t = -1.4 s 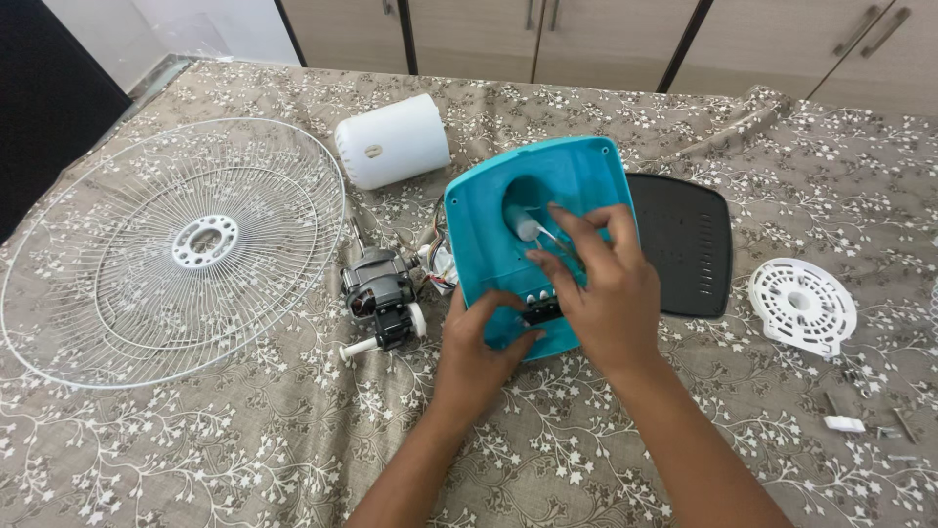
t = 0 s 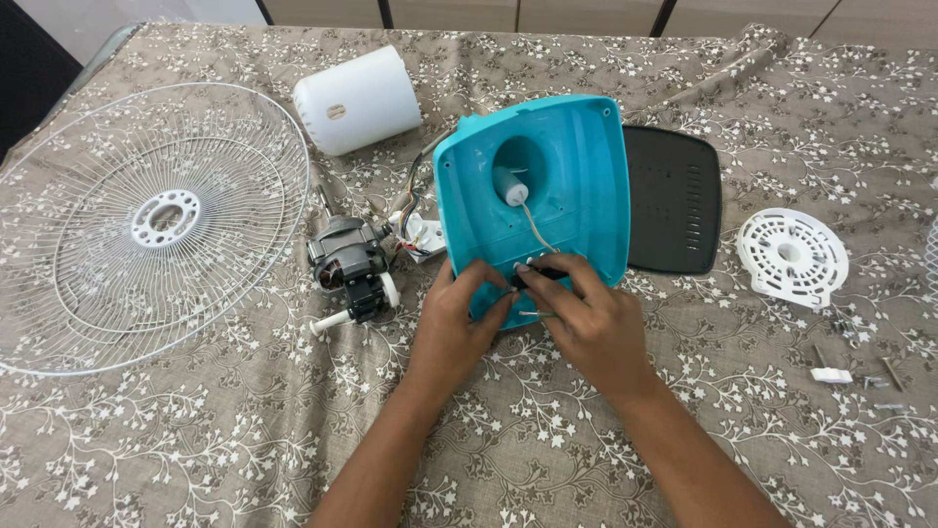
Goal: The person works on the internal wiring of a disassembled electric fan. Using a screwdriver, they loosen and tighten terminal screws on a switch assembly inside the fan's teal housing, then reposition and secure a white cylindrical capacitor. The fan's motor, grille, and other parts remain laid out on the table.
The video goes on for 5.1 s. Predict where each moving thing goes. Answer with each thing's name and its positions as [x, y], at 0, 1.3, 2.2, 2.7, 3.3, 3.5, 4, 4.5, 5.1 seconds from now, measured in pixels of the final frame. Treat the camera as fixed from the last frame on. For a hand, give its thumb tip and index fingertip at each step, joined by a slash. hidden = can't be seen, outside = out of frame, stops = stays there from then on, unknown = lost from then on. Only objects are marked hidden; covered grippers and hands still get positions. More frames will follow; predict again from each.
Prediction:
green-handled screwdriver: [545, 315] [613, 289] [590, 301] [576, 302] [597, 304] [576, 307] [587, 302] [592, 300] [642, 340]
right hand: [530, 293]/[523, 268] [586, 279]/[596, 265] [578, 281]/[575, 260] [575, 287]/[570, 264] [571, 285]/[583, 259] [574, 297]/[571, 266] [579, 283]/[583, 267] [580, 280]/[586, 266] [615, 316]/[616, 292]

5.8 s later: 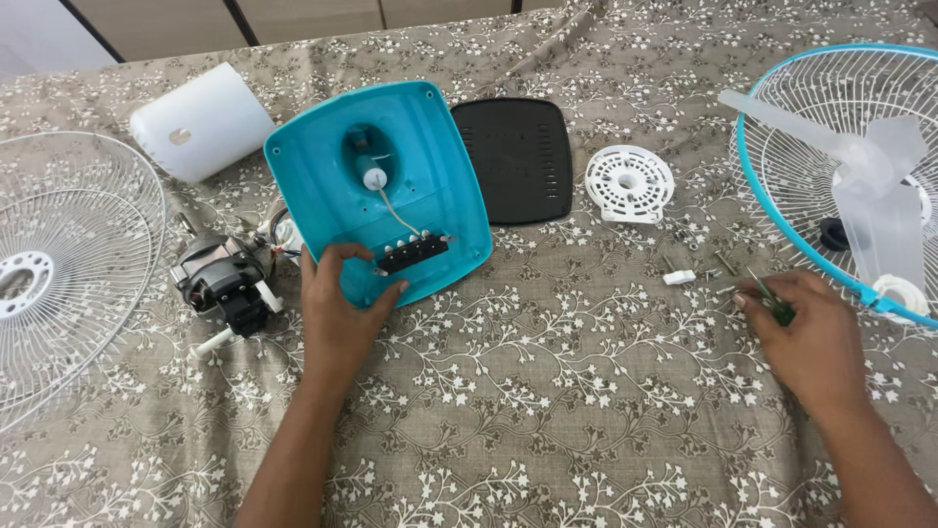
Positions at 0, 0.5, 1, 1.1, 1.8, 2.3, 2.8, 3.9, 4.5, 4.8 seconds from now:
teal fan base housing: [378, 194] [385, 194] [395, 195] [395, 195] [395, 195] [406, 198] [394, 195] [398, 195] [389, 191] [389, 191]
green-handled screwdriver: [774, 301] [807, 305] [512, 308] [505, 318] [507, 318] [506, 322] [505, 322] [506, 321] [524, 239] [509, 216]
white cylindrical capacitor: [372, 175] [372, 175] [372, 175] [372, 175] hidden hidden [394, 186] [399, 191] [419, 226] [424, 233]
left hand: [402, 285]/[365, 255] [403, 286]/[365, 253] [366, 259]/[319, 225] [372, 242]/[367, 222] [388, 191]/[397, 190] [396, 184]/[397, 173] [394, 195]/[394, 174] [406, 215]/[398, 182] [449, 234]/[409, 195] [448, 241]/[413, 207]
right hand: [746, 306]/[754, 289] [748, 285]/[754, 285] [488, 317]/[489, 298] [485, 324]/[489, 309] [488, 326]/[490, 314] [488, 328]/[493, 316] [486, 329]/[491, 318] [486, 328]/[492, 315] [479, 250]/[476, 238] [457, 228]/[456, 220]

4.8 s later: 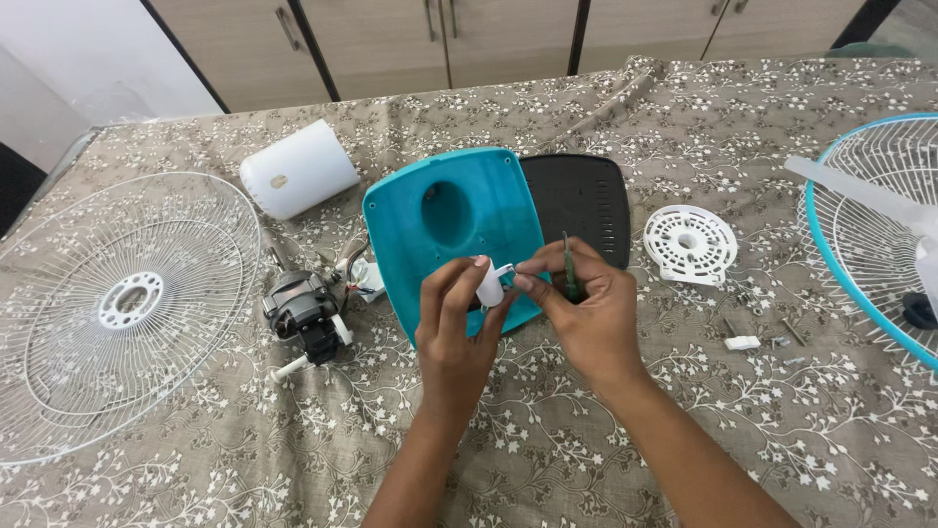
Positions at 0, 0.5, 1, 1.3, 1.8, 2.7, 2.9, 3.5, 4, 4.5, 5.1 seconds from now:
green-handled screwdriver: [570, 273] [564, 266] [544, 249] [531, 250] [537, 252] [505, 241] [508, 240] [509, 232] [507, 246] [533, 266] [507, 254]
white cylindrical capacitor: [488, 285] [485, 281] [468, 265] [461, 258] [468, 253] [469, 244] [470, 244] [464, 250] stops
left hand: [509, 293]/[482, 262] [504, 292]/[478, 293] [435, 281]/[400, 251] [403, 277]/[410, 244] [395, 283]/[404, 249] [401, 287]/[422, 259] [426, 268]/[421, 241] [466, 275]/[456, 240] stops
right hand: [518, 281]/[518, 273] [511, 274]/[519, 263] [496, 258]/[498, 247] [487, 256]/[488, 248] [495, 253]/[496, 243] [496, 241]/[498, 232] [497, 242]/[500, 233] [488, 246]/[491, 236] [491, 260]/[508, 225] [524, 274]/[524, 258] [513, 275]/[508, 256]

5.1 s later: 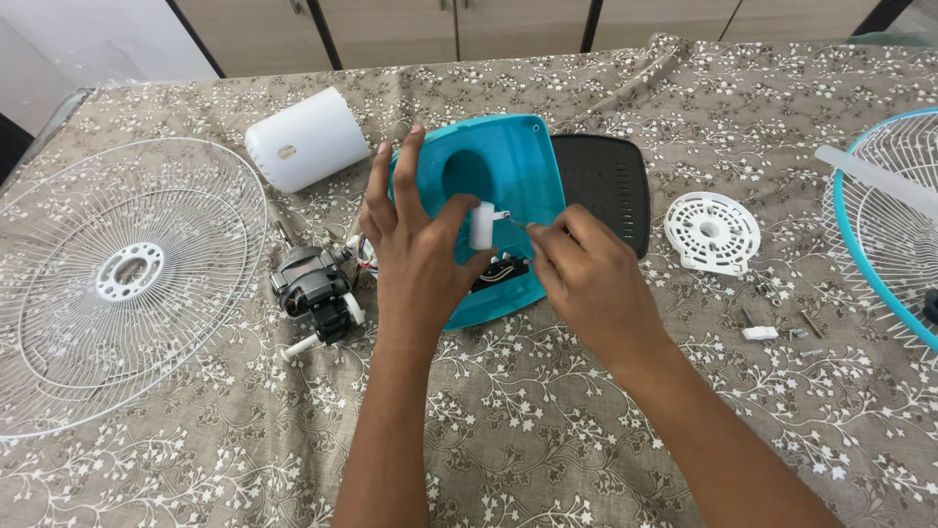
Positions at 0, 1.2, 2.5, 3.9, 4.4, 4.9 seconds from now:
green-handled screwdriver: [529, 230] [527, 220] [521, 213] [514, 212] [514, 212] [529, 213]
right hand: [535, 252]/[531, 233] [526, 224]/[544, 225] [530, 231]/[552, 226] [520, 214]/[556, 228] [545, 226]/[547, 225] [528, 223]/[535, 212]

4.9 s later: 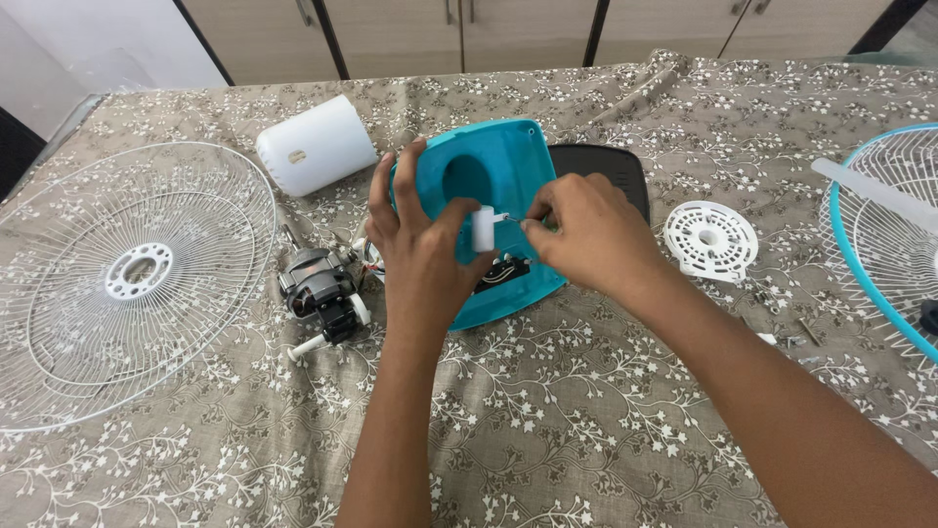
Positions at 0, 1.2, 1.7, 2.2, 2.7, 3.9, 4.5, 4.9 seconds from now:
green-handled screwdriver: [532, 221] [530, 222] [519, 221] [526, 224] [530, 222] [546, 262] [600, 341] [590, 348]
left hand: [486, 256]/[474, 218] [487, 254]/[475, 219] [485, 253]/[475, 219] [486, 251]/[476, 223] [483, 251]/[475, 222] [492, 257]/[480, 216] [437, 286]/[399, 253] [463, 292]/[432, 256]
right hand: [531, 231]/[537, 220] [532, 227]/[537, 231] [555, 235]/[554, 231] [536, 233]/[543, 232] [531, 228]/[535, 225] [546, 268]/[542, 269] [585, 343]/[586, 324] [574, 350]/[576, 336]

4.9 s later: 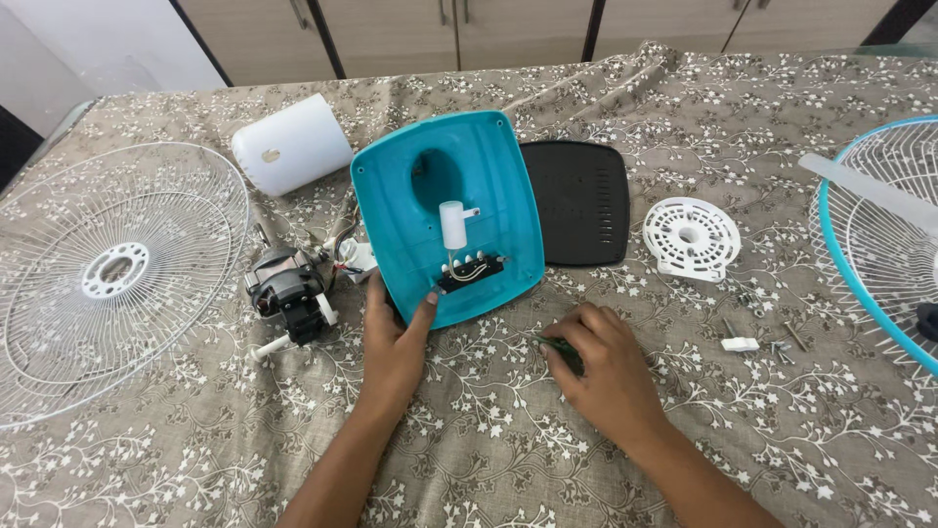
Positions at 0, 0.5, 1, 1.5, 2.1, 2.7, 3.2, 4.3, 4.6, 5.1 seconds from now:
left hand: [433, 293]/[404, 257] [453, 309]/[404, 260] [448, 303]/[402, 260] [453, 302]/[405, 258] [448, 298]/[403, 258] [446, 301]/[406, 261] [439, 300]/[408, 262] [438, 292]/[409, 261] [449, 301]/[407, 264] [448, 296]/[401, 259]
right hand: [548, 352]/[551, 338] [549, 353]/[553, 339] [548, 352]/[552, 339] [549, 352]/[551, 339] [547, 354]/[553, 339] [477, 310]/[471, 270] [467, 298]/[461, 274] [459, 301]/[458, 274] [457, 301]/[457, 277] [569, 336]/[574, 307]

